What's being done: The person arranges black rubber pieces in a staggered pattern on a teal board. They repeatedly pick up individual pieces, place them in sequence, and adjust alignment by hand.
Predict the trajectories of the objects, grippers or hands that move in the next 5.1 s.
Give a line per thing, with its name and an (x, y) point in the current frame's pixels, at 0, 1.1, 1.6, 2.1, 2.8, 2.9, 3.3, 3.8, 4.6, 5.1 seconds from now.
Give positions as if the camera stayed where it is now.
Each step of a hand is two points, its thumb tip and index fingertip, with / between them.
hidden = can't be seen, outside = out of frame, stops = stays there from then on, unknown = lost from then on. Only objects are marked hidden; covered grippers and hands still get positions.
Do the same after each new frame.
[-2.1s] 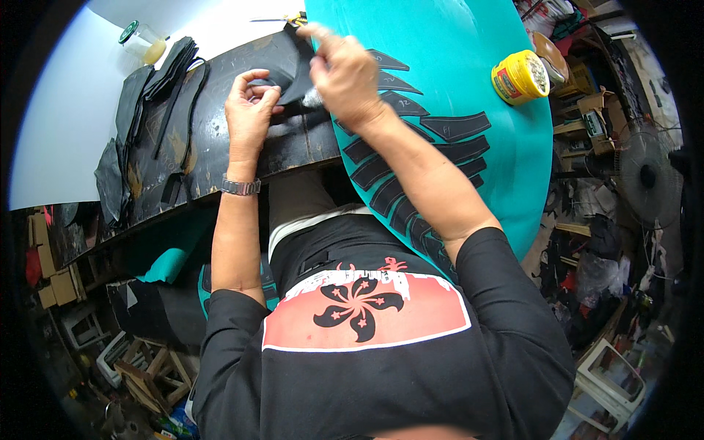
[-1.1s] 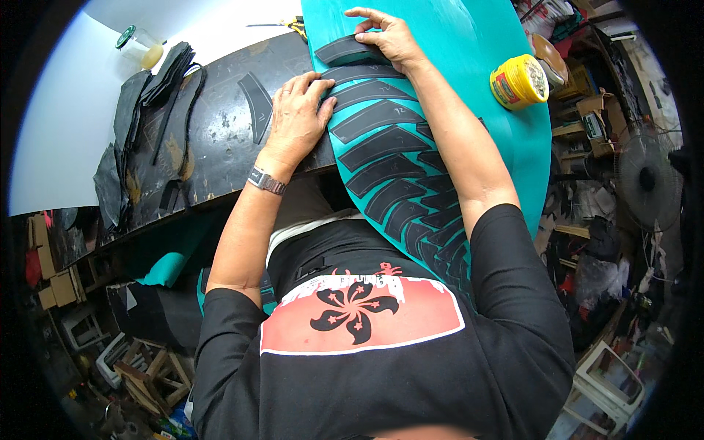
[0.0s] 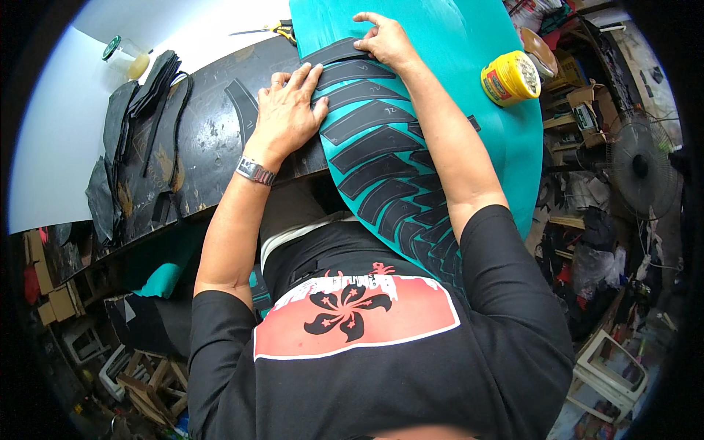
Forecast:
curved black rubber piece: (333, 51) (344, 48) (345, 50) (355, 48) (336, 53) stops
angled black rubber piece: (243, 107) (243, 107) (243, 107) (243, 107) (243, 107) (243, 107) (246, 111) (294, 61) (329, 30) (353, 27)
left hand: (324, 99)/(317, 67) (345, 89)/(329, 56) (360, 83)/(347, 54) (365, 82)/(353, 50) (350, 88)/(332, 54) (337, 86)/(321, 60) (237, 95)/(222, 88) (267, 44)/(266, 29) (319, 62)/(293, 31) (275, 41)/(274, 20)
right hand: (351, 45)/(351, 17) (353, 43)/(348, 16) (353, 46)/(347, 18) (363, 42)/(360, 14) (328, 79)/(342, 42) (326, 79)/(342, 40) (330, 67)/(352, 24) (310, 73)/(318, 29) (335, 30)/(318, 3) (356, 23)/outside

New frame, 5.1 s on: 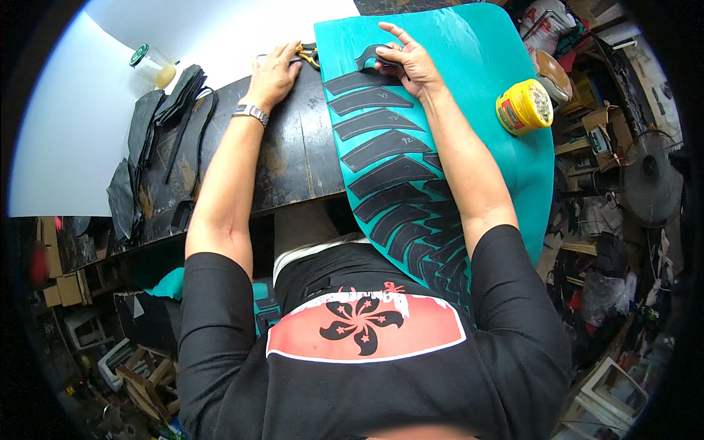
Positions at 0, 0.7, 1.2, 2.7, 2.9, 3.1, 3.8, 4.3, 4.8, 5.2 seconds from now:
angled black rubber piece: (373, 54) (362, 58) (347, 63) (336, 63) (335, 64) (335, 24) (352, 62) stops
yellow and black scissors: (301, 53) (238, 55) stops
left hand: (298, 63)/(298, 42) (339, 98)/(330, 85) (338, 95)/(329, 82) (342, 96)/(334, 84) (342, 96)/(334, 85) (342, 96)/(334, 86) (330, 90)/(331, 81) (328, 90)/(335, 70) stops
right hand: (376, 49)/(378, 25) (362, 51)/(347, 26) (355, 58)/(345, 33) (337, 47)/(333, 45) (334, 50)/(332, 47) (344, 12)/(339, 6) (356, 52)/(355, 49) (363, 59)/(353, 43) (377, 58)/(369, 25) (372, 58)/(370, 27)

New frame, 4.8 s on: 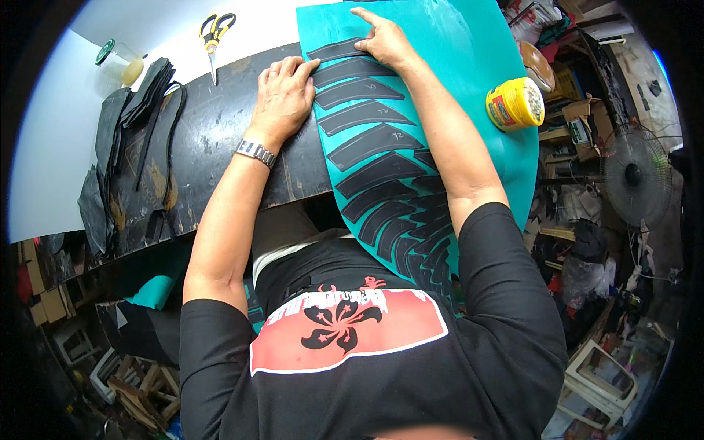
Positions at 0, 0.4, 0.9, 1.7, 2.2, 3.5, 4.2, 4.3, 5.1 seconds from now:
angled black rubber piece: (338, 49) (339, 50) (335, 52) (308, 21) (323, 45) (340, 51) (334, 52) (352, 51) (352, 51)
left hand: (309, 80)/(316, 60) (309, 80)/(316, 61) (318, 69)/(307, 44) (329, 82)/(311, 44) (327, 81)/(307, 44) (318, 66)/(310, 42) (316, 61)/(312, 39) (315, 63)/(316, 46) (315, 65)/(308, 48)
right hand: (360, 45)/(353, 10) (355, 45)/(355, 13) (349, 47)/(353, 30) (341, 19)/outside (340, 41)/(338, 7) (355, 50)/(357, 24) (345, 43)/(353, 15) (322, 69)/(327, 40) (310, 90)/(317, 44)

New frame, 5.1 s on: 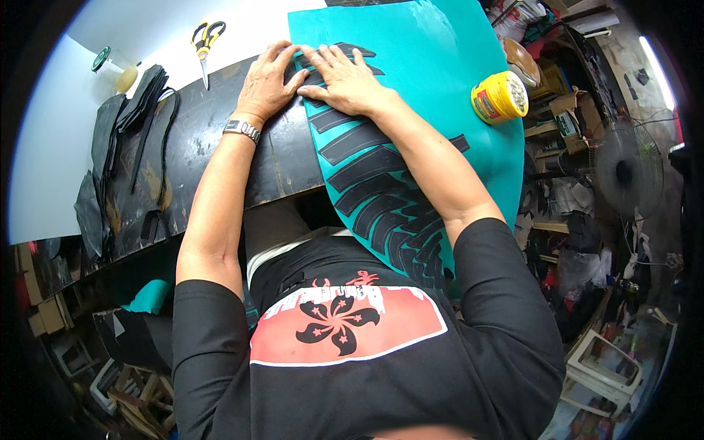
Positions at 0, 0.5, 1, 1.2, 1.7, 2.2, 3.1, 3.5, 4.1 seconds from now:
wide pointed black rubber piece: hidden hidden hidden hidden hidden hidden (132, 80) (141, 79) (94, 64)
left hand: (304, 68)/(297, 52) (303, 70)/(296, 48) (298, 72)/(294, 32) (285, 66)/(286, 29) (293, 75)/(303, 63) (295, 59)/(297, 49) (126, 90)/(124, 93) (140, 93)/(139, 85) (123, 68)/(95, 59)
right hand: (300, 92)/(306, 48) (304, 102)/(301, 61) (297, 112)/(290, 68) (282, 104)/(281, 61) (321, 86)/(330, 46) (325, 71)/(334, 36) (361, 36)/(384, 16) (362, 37)/(385, 20) (363, 32)/(391, 8)

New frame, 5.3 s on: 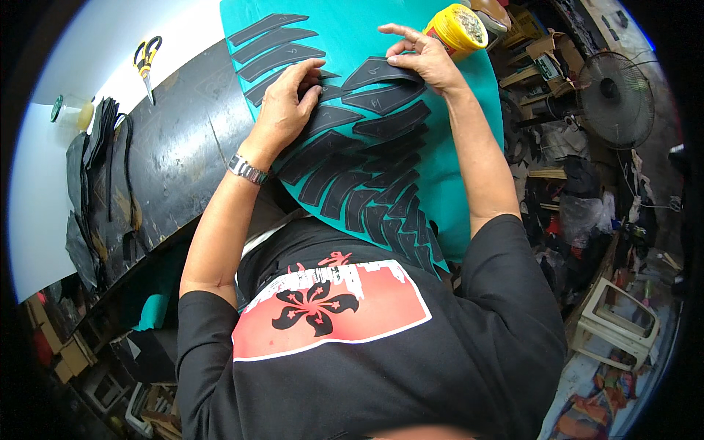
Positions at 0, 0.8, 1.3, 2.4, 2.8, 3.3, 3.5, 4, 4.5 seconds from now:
wide pointed black rubber piece: (377, 73) (380, 66) (396, 34) (377, 69) (376, 70) outside outside (259, 14) (256, 20)
left hand: (319, 87)/(322, 62) (330, 97)/(335, 83) (331, 97)/(334, 85) (344, 105)/(345, 85) (343, 105)/(340, 79) (342, 110)/(336, 85) (318, 87)/(315, 66) (236, 27)/(238, 18) (233, 34)/(224, 22)
right hand: (387, 61)/(378, 29) (390, 57)/(378, 27) (403, 35)/(398, 6) (388, 65)/(377, 35) (387, 66)/(369, 36) outside outside (275, 6)/outside (273, 12)/outside

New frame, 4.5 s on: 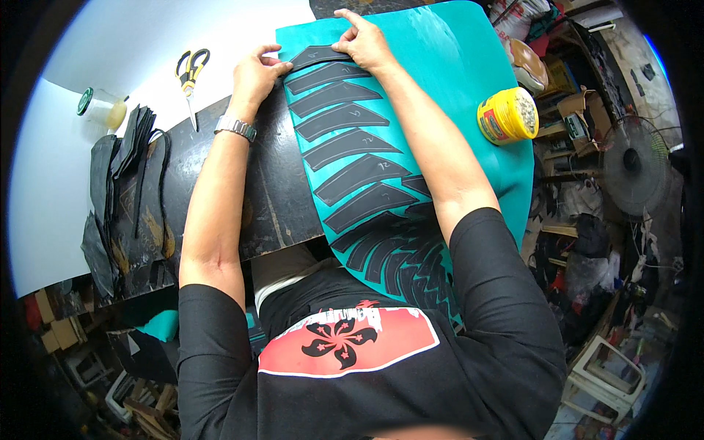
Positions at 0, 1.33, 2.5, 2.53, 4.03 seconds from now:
floppy black rubber piece: hidden hidden (139, 150) (139, 150) (159, 145)
left hand: (288, 65)/(279, 47) (186, 129)/(180, 120) (145, 159)/(129, 151) (146, 160)/(129, 152) (150, 153)/(135, 144)
right hand: (331, 48)/(334, 15) (243, 99)/(241, 55) (134, 141)/(111, 122) (133, 139)/(109, 121) (192, 129)/(142, 111)

